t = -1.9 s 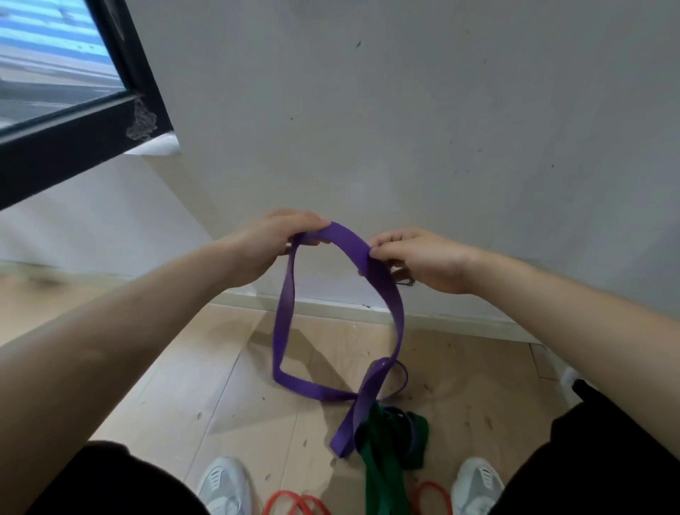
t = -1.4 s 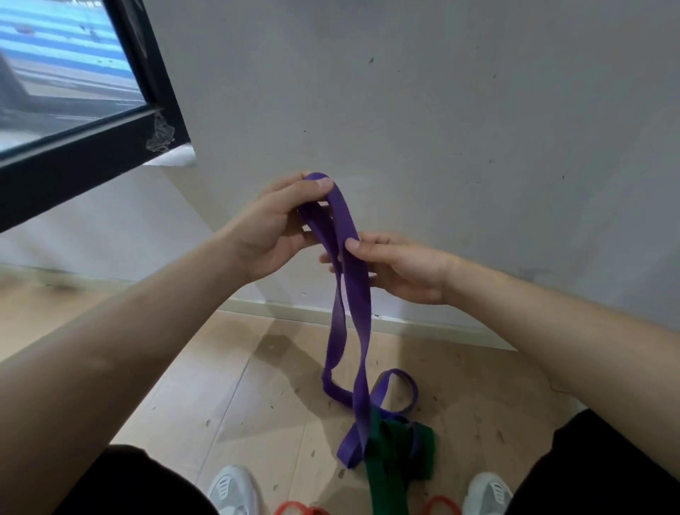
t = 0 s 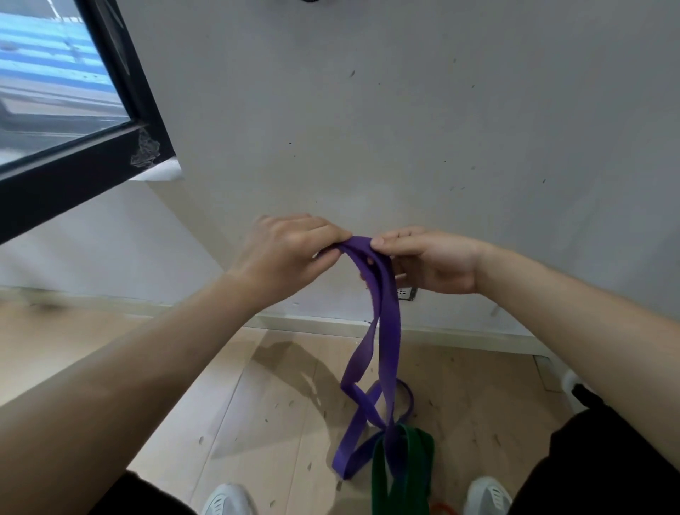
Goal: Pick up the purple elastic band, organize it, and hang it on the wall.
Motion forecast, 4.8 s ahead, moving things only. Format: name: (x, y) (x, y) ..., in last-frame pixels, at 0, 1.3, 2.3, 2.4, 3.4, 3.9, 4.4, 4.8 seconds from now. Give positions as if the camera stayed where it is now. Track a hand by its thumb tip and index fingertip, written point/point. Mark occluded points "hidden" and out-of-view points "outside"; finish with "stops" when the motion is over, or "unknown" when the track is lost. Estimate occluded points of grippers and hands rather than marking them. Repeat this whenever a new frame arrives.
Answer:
purple elastic band: (389, 329) (404, 338) (386, 319) (394, 314) (401, 312) (411, 294) (366, 340) (368, 287)
left hand: (337, 237)/(346, 232) (370, 307)/(376, 260) (328, 249)/(327, 219) (315, 242)/(315, 213) (361, 243)/(356, 225) (316, 270)/(317, 247) (369, 280)/(370, 259) (343, 243)/(338, 219)
right hand: (368, 251)/(360, 264) (377, 269)/(368, 277) (387, 330)/(371, 320) (388, 309)/(379, 311) (390, 271)/(382, 298) (405, 250)/(397, 267) (385, 286)/(381, 284) (402, 329)/(386, 308)

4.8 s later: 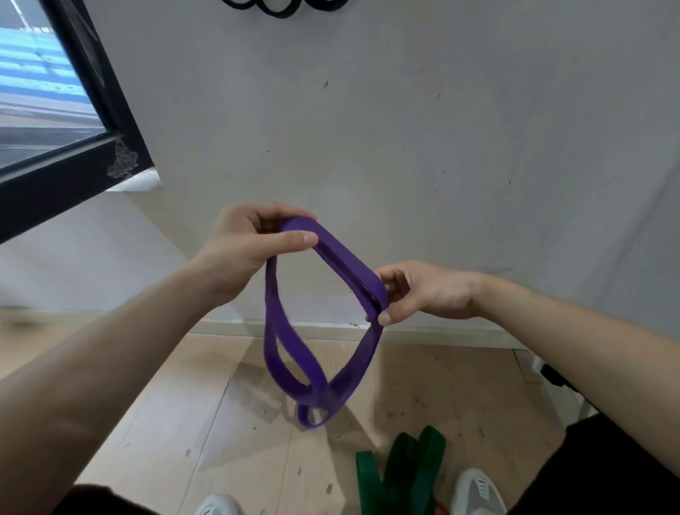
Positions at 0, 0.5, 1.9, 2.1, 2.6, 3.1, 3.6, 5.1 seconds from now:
purple elastic band: (345, 287) (356, 234) (365, 270) (370, 320) (335, 313) (369, 311) (358, 311) (328, 297)
left hand: (319, 245)/(314, 222) (323, 276)/(324, 259) (367, 292)/(359, 261) (365, 271)/(359, 250) (334, 257)/(324, 230) (359, 274)/(352, 258) (332, 253)/(328, 242) (300, 217)/(294, 210)
right hand: (380, 326)/(365, 306) (387, 271)/(386, 246) (372, 289)/(376, 272) (370, 290)/(370, 273) (370, 287)/(375, 263) (362, 289)/(357, 258) (365, 319)/(366, 304) (400, 376)/(399, 359)

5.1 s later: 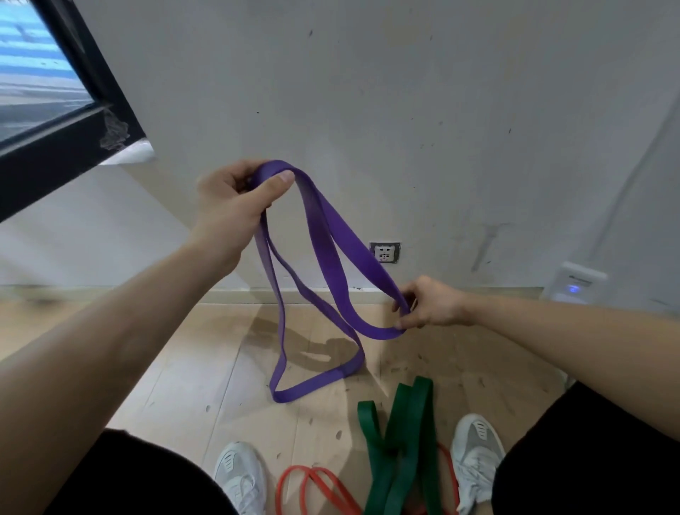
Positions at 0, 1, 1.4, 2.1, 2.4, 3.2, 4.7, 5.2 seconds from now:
purple elastic band: (324, 255) (305, 236) (315, 231) (309, 231) (288, 290) (319, 274) (342, 280) (366, 242)
left hand: (289, 174)/(283, 167) (273, 211)/(266, 211) (279, 210)/(271, 216) (276, 203)/(272, 207) (293, 213)/(287, 207) (331, 227)/(326, 210) (357, 204)/(356, 175) (365, 221)/(355, 207)
right hand: (399, 329)/(397, 314) (427, 210)/(439, 192) (435, 186)/(426, 189) (445, 240)/(431, 209) (419, 249)/(408, 216) (342, 220)/(342, 206) (355, 220)/(351, 205) (400, 155)/(395, 139)

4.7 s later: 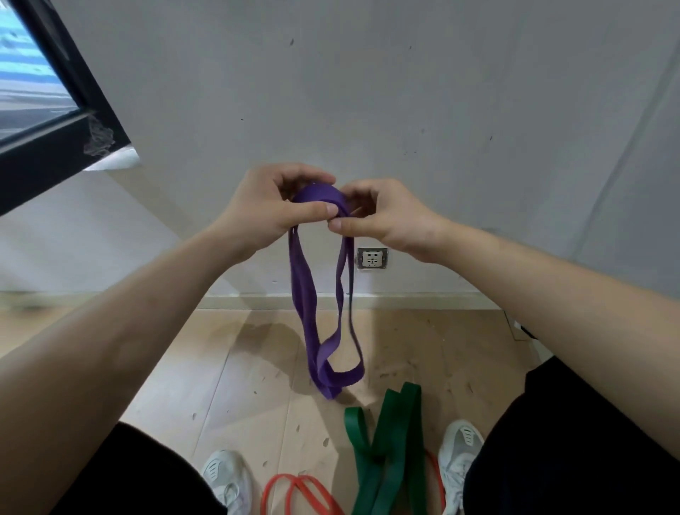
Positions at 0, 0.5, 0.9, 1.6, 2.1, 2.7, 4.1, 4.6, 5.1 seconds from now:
purple elastic band: (319, 287) (342, 248) (340, 258) (314, 247) (289, 245) (242, 258) (331, 262) (310, 273) (293, 263)
left hand: (334, 211)/(332, 182) (342, 228)/(333, 214) (342, 205)/(337, 183) (297, 135)/(292, 116) (261, 130)/(255, 109) (241, 135)/(227, 113) (253, 273)/(252, 237) (310, 258)/(306, 244) (283, 225)/(283, 217)
right hand: (332, 227)/(329, 212) (373, 163)/(369, 147) (379, 240)/(370, 227) (299, 271)/(299, 247) (269, 258)/(272, 242) (211, 287)/(226, 265) (321, 239)/(309, 215) (322, 264)/(315, 236) (304, 264)/(296, 242)

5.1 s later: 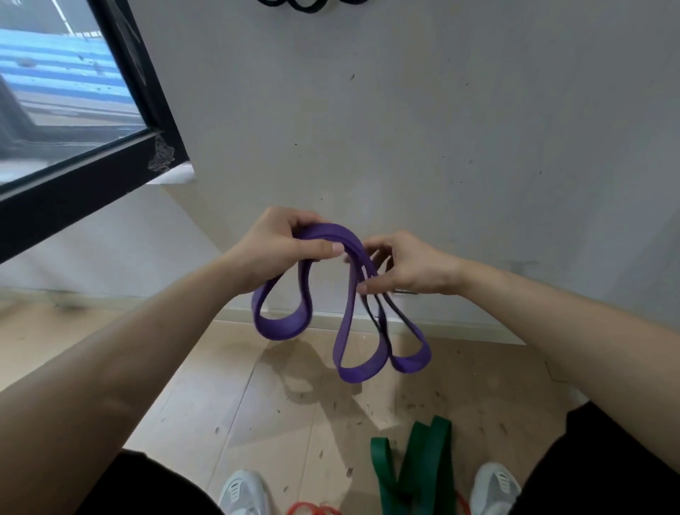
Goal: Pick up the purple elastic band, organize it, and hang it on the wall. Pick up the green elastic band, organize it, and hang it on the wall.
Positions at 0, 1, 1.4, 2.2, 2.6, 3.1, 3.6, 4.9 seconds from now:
purple elastic band: (345, 287) (367, 283) (356, 277) (483, 37) outside outside outside (376, 13)
left hand: (341, 250)/(340, 241) (354, 246)/(347, 227) (361, 223)/(359, 209) outside outside outside outside (345, 342)/(349, 338)
right hand: (356, 288)/(348, 265) (357, 243)/(355, 222) (382, 254)/(376, 235) outside outside outside outside (410, 334)/(406, 324)

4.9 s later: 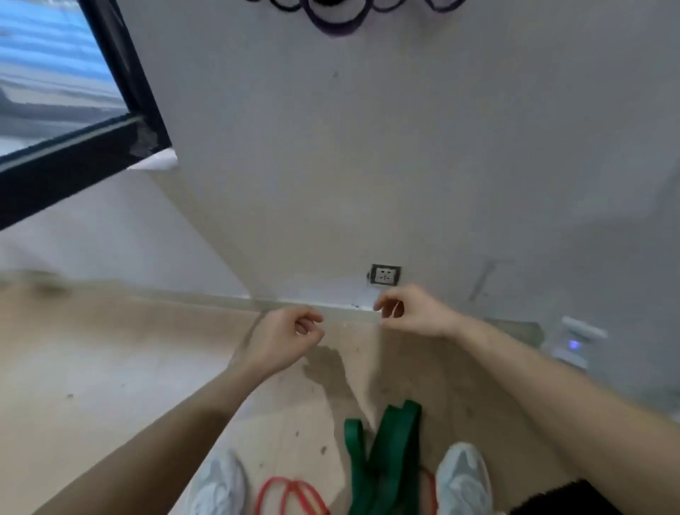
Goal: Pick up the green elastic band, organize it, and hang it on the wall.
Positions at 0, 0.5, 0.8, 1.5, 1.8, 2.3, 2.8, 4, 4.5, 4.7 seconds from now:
green elastic band: (389, 462) (389, 462) (339, 511) (326, 465) (348, 407) (355, 404) (347, 348) (333, 335) (319, 328) (332, 306)
thin red elastic band: (295, 494) (295, 494) outside (351, 490) (347, 423) (351, 419) stops
left hand: (319, 331)/(324, 327) (326, 514)/(324, 486) outside (309, 448)/(311, 452) (301, 380)/(305, 375) (359, 370)/(339, 333) (364, 292)/(361, 274) (338, 256)/(338, 244) (325, 212)/(331, 201) (302, 169)/(314, 169)
right hand: (381, 325)/(378, 316) (376, 491)/(364, 454) outside/(390, 488) (381, 404)/(385, 403) (378, 342)/(388, 348) (369, 357)/(386, 353) (392, 248)/(391, 234) (353, 242)/(354, 249) (326, 261)/(329, 250) (319, 254)/(325, 250)

